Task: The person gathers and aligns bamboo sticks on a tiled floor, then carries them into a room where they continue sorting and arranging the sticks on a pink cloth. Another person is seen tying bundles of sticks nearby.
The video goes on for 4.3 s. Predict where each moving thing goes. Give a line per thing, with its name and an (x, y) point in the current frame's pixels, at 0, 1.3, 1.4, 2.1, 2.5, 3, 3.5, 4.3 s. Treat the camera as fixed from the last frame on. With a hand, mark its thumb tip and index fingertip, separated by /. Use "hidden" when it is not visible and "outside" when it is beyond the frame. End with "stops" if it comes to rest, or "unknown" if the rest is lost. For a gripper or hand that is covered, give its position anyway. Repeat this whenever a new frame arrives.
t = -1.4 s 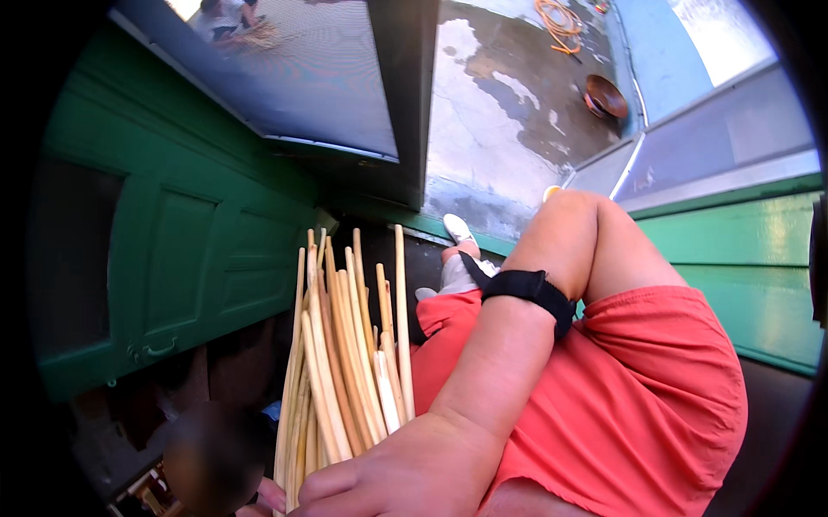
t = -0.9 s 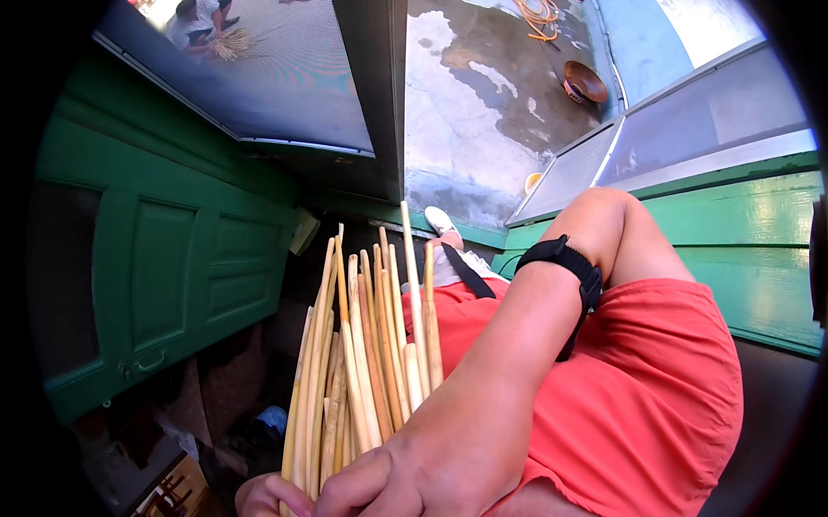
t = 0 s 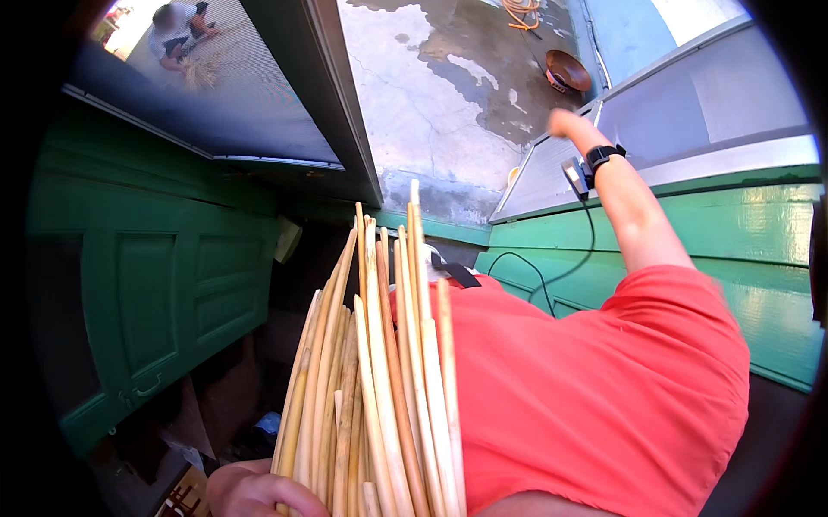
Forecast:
bundle of bamboo sticks: (373, 401) (372, 444) (368, 445) (299, 423) (305, 425) (302, 413) (307, 415) (319, 413)
metal-framed screen door: (634, 123) (556, 110) (549, 108) (506, 100) (491, 115) (467, 121) (475, 127) (451, 166)
right hand: (555, 138)/(558, 139) (573, 178)/(573, 174) (573, 178)/(573, 173) (564, 197)/(561, 185) (403, 147)/(424, 120) (342, 105)/(391, 87) (361, 63)/(409, 60) (368, 101)/(395, 96)

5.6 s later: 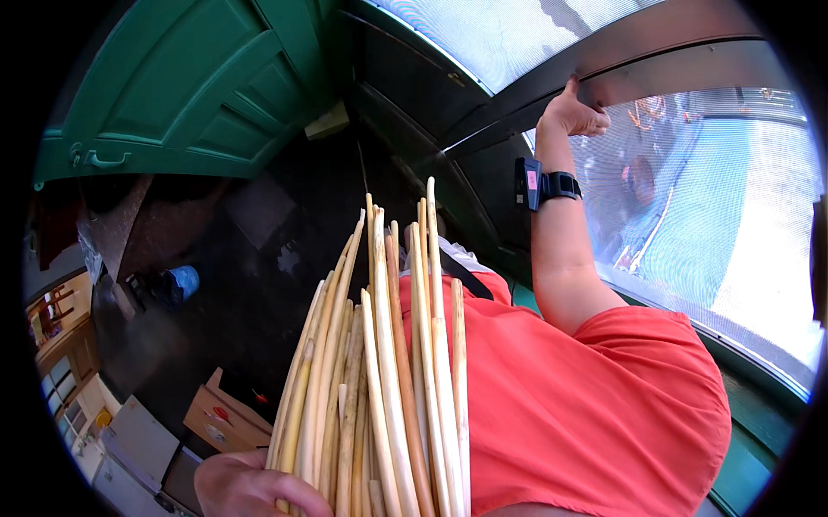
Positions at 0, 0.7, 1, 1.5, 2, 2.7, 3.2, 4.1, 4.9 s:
bundle of bamboo sticks: (380, 401) (391, 380) (391, 389) (285, 316) (212, 267) (253, 270) (267, 276) (248, 292) (129, 426)
metal-framed screen door: (605, 200) (609, 188) (624, 169) (460, 74) hidden hidden hidden hidden hidden
long thin bamboo stick: (361, 162) (361, 162) (361, 162) (361, 162) (361, 162) (347, 190) (341, 196) (318, 198) (78, 405)
right hand: (573, 77)/(598, 111) (576, 84)/(598, 118) (558, 92)/(589, 119) (424, 163)/(432, 160) (376, 165)/(387, 162) (375, 187)/(371, 187) (367, 192)/(361, 189) (343, 190)/(343, 190) (87, 396)/(94, 403)

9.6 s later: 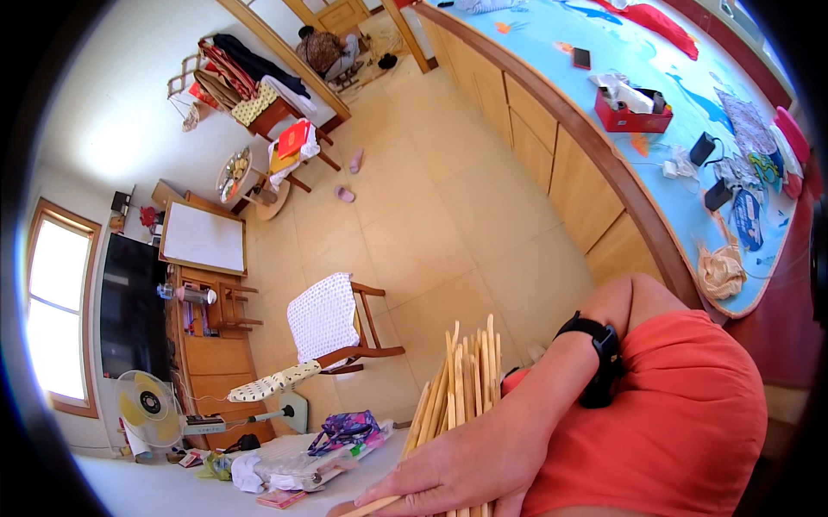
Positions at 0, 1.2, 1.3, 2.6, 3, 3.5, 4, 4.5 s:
bundle of bamboo sticks: (457, 407) (321, 69) (324, 62) (333, 1) outside outside outside outside
long thin bamboo stick: (366, 508) (267, 47) (272, 41) outside outside outside outside outside
left hand: outside (262, 43)/(259, 37) (267, 37)/(264, 31) outside outside outside outside outside
right hand: outside/(384, 515) (307, 50)/(283, 38) (309, 44)/(287, 32) outside outside outside outside outside

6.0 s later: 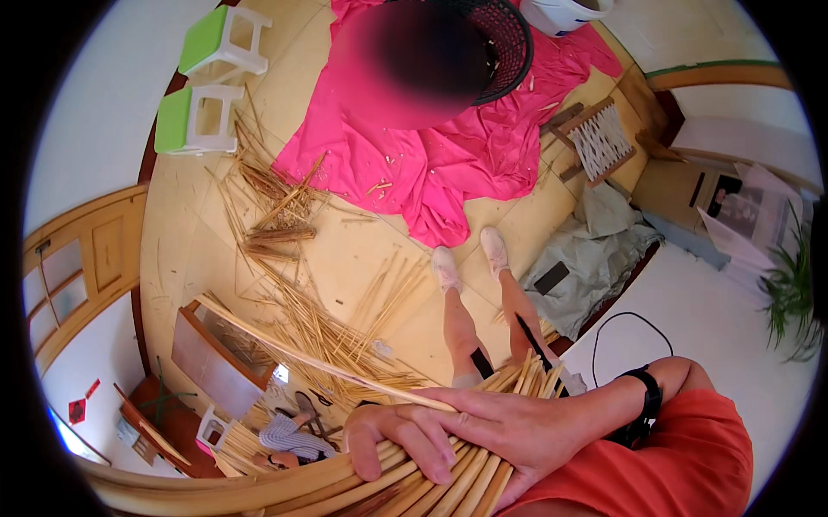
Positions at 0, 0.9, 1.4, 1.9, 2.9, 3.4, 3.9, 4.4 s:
bundle of bamboo sticks: (414, 478) (378, 222) (411, 191) (405, 171) stops
small handful of bamboo sticks: hidden hidden hidden hidden (441, 212) (422, 147) hidden hidden
thin bamboo stick: hidden hidden hidden hidden (538, 262) (538, 262) (480, 277) (446, 199)
left hand: (353, 468)/(366, 479) (400, 263)/(413, 238) (390, 186)/(395, 183) (392, 247)/(382, 248) (404, 212)/(391, 211) (454, 295)/(449, 292) (475, 340)/(468, 329) (483, 327)/(477, 329)
right hand: (486, 513)/(421, 412) (429, 242)/(429, 213) (417, 174)/(416, 171) (505, 216)/(511, 207) (472, 227)/(471, 217) (446, 175)/(454, 156) (518, 261)/(518, 262) (470, 211)/(466, 201)

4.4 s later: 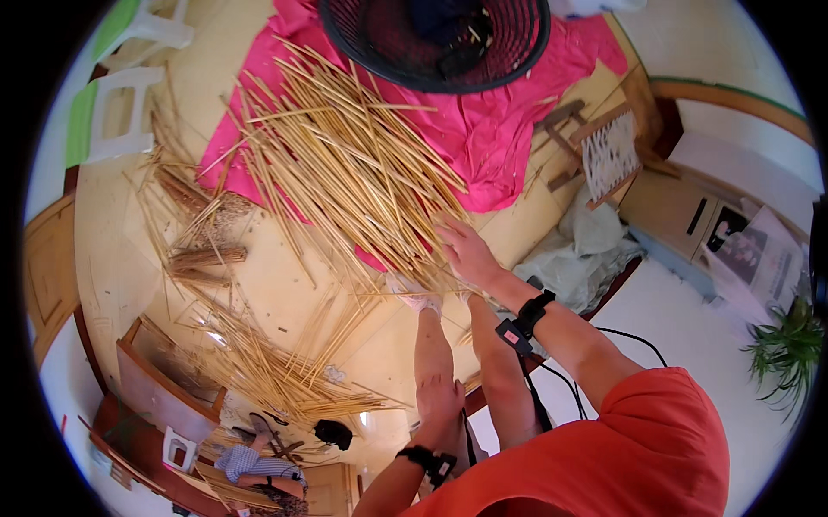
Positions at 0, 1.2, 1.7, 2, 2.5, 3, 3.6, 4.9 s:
thin bamboo stick: hidden hidden (454, 261) (429, 270) (420, 280) (406, 218) hidden hidden
thin bamboo stick: hidden hidden hidden (430, 203) (404, 222) hidden hidden hidden
black plastic basket: (435, 28) (435, 28) (435, 28) (435, 28) (435, 28) (435, 28) (448, 7) outside
left hand: (455, 384)/(448, 384) (541, 249)/(537, 251) (467, 254)/(463, 261) (412, 272)/(416, 279) (399, 278)/(406, 276) (366, 224)/(375, 223) (477, 203)/(474, 204) (483, 194)/(474, 196)
right hand: (445, 244)/(440, 230) (522, 160)/(525, 156) (454, 170)/(448, 167) (437, 206)/(439, 203) (388, 213)/(387, 207) (374, 199)/(371, 188) (506, 17)/(507, 6) outside/(487, 3)

